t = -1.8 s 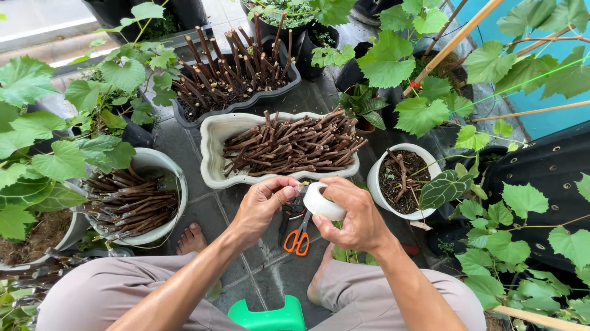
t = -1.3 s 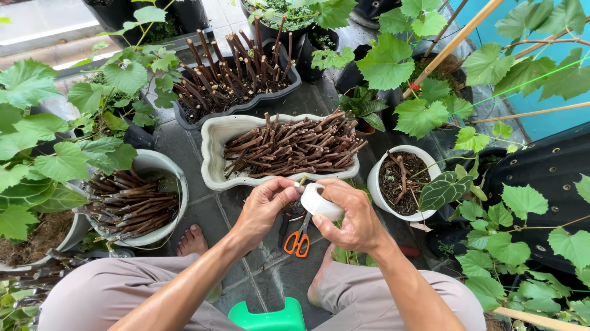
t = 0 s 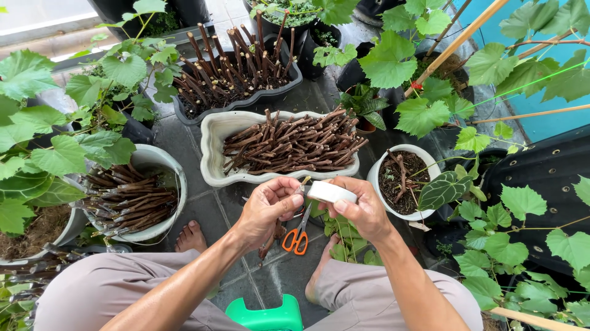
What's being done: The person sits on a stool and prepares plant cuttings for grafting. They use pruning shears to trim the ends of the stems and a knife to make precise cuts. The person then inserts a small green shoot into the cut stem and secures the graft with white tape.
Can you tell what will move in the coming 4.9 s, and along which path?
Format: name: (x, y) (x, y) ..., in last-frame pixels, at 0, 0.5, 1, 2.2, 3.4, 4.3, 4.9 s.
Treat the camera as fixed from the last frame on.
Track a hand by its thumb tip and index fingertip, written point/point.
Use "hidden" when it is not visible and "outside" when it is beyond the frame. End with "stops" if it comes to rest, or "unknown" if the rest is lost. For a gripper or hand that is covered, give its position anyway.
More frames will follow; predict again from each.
white tape roll: (332, 193) (324, 194) (322, 193) (320, 199) (312, 201) stops
brown cutting with green shoot: (279, 222) (279, 217) (275, 232) (276, 212) (276, 208) (272, 218) (275, 212)
left hand: (301, 196)/(300, 188) (293, 187)/(299, 188) (299, 192)/(297, 190) (291, 184)/(295, 175) (290, 181)/(297, 184) stops
right hand: (336, 207)/(335, 211) (330, 205)/(330, 212) (323, 207)/(324, 217) (315, 208)/(321, 213) (302, 213)/(322, 210) stops

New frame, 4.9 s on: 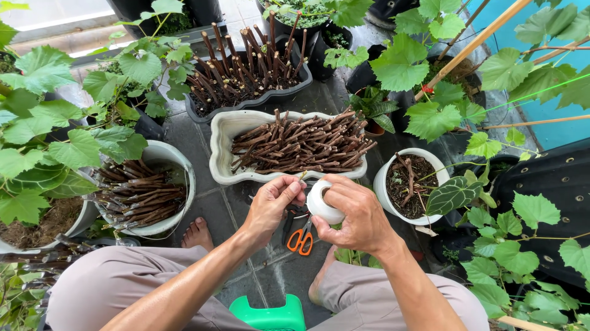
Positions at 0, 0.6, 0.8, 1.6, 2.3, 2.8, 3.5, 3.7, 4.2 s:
white tape roll: (323, 202) (337, 200) (341, 197) (331, 198) (316, 205) stops
brown cutting with green shoot: (283, 211) (286, 214) (283, 223) (281, 234) (282, 226) (281, 230) (276, 238) (274, 231) (283, 196)
left hand: (299, 182)/(305, 185) (298, 184)/(303, 187) (304, 193)/(306, 189) (306, 191)/(305, 188) (300, 186)/(299, 183) (297, 181)/(300, 184) (299, 182)/(300, 193) (301, 185)/(297, 193) (300, 189)/(289, 187)
right hand: (312, 216)/(331, 213) (332, 213)/(341, 210) (335, 210)/(342, 210) (323, 206)/(329, 208) (310, 223)/(325, 217) (310, 222)/(320, 215) (309, 223)/(317, 214) (313, 222)/(320, 212) (317, 222)/(317, 201)

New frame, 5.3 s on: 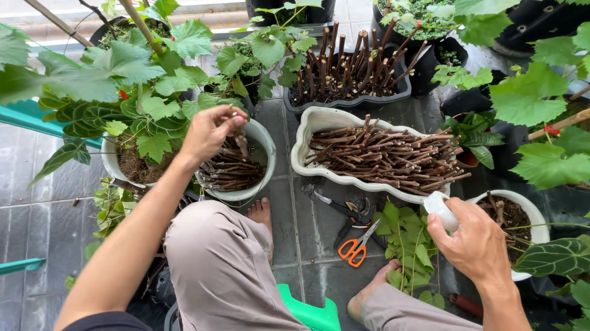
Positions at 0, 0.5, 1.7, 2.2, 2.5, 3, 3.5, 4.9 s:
white tape roll: (440, 211) (407, 220) (336, 238) stops
brown cutting with green shoot: (238, 136) (218, 141) hidden hidden hidden hidden hidden hidden
bare brown stem cutting: hidden hidden hidden hidden (344, 138) (375, 159) (350, 168) (352, 172)
black and red pruning shears: (358, 217) (358, 217) (358, 217) (358, 217) (358, 217) (358, 217) (362, 213) (406, 213)
left hand: (240, 120)/(245, 116) (217, 136)/(213, 135) (380, 275)/(372, 276) (360, 247)/(356, 248) (352, 214)/(359, 205) (371, 162)/(374, 175) (355, 146)/(366, 164) (360, 150)/(355, 155)
right hand: (435, 219)/(449, 223) (394, 220)/(404, 216) (367, 158)/(367, 160) (351, 139)/(354, 138) (367, 139)/(365, 139) (399, 194)/(387, 198) (347, 221)/(353, 226) (414, 230)/(402, 224)

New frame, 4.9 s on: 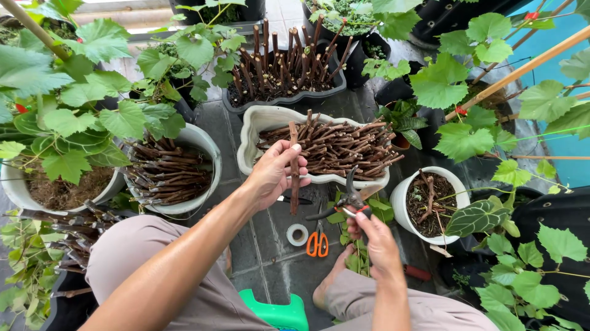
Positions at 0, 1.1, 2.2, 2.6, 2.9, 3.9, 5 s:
bare brown stem cutting: (294, 169) (305, 187) (306, 188) (308, 186) stops
black and red pruning shears: (350, 201) (344, 189) (352, 187) (353, 186) (358, 184) (356, 188) (365, 183)
left hand: (299, 146)/(296, 152) (304, 163)/(313, 168) (306, 164)/(321, 174) (307, 163)/(322, 171) (306, 162)/(322, 168) (312, 169)/(327, 172) (307, 163)/(308, 168)
right hand: (358, 216)/(348, 212) (333, 213)/(334, 184) (345, 208)/(345, 183) (347, 207)/(345, 185) (351, 203)/(347, 186) (348, 208)/(344, 188) (345, 203)/(345, 192)

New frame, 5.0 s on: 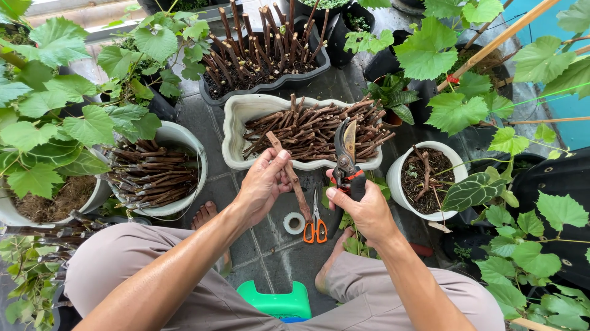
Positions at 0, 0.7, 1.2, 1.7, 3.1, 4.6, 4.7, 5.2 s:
bare brown stem cutting: (290, 175) (288, 170) (293, 172) (306, 169) (316, 176) (296, 186) (296, 186) (287, 194)
black and red pruning shears: (346, 168) (352, 167) (357, 166) (377, 158) (378, 157) (342, 196) (342, 197) (336, 202)
left hand: (285, 152)/(287, 157) (282, 148)/(275, 162) (282, 150)/(279, 163) (291, 156)/(303, 163) (292, 170)/(300, 165) (310, 188)/(314, 184) (311, 189)/(314, 184) (302, 196)/(307, 194)
right hand: (327, 190)/(327, 179) (323, 194)/(327, 166) (333, 186)/(337, 163) (353, 169)/(357, 151) (354, 169)/(357, 149) (347, 217)/(347, 179) (346, 216)/(347, 178) (341, 219)/(343, 194)

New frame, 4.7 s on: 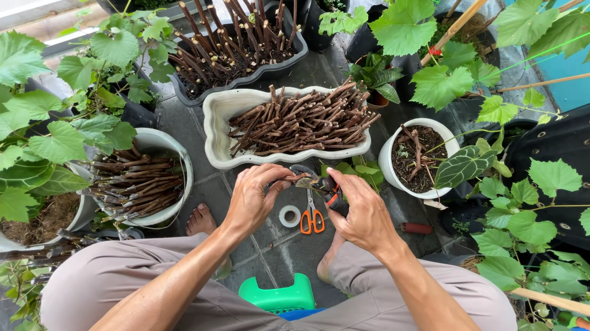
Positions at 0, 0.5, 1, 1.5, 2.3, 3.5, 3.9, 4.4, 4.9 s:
bare brown stem cutting: (277, 181) (271, 190) (274, 217) (278, 209) (274, 190) (266, 191) (265, 192) (266, 194) (265, 203)
black and red pruning shears: (325, 187) (322, 192) (313, 217) (314, 204) (321, 189) (318, 192) (318, 191) (318, 194) (314, 204)
left hand: (292, 182)/(295, 177) (286, 190)/(291, 187) (282, 217)/(286, 217) (284, 209)/(286, 209) (294, 187)/(297, 184) (291, 189)/(289, 185) (290, 190)/(288, 185) (290, 191)/(289, 188) (289, 200)/(288, 200)
right hand: (332, 206)/(328, 168) (328, 209)/(328, 183) (314, 231)/(319, 222) (312, 216)/(316, 220) (316, 200)/(318, 186) (316, 203)/(320, 191) (315, 203)/(321, 191) (316, 205)/(324, 198) (309, 215)/(317, 208)

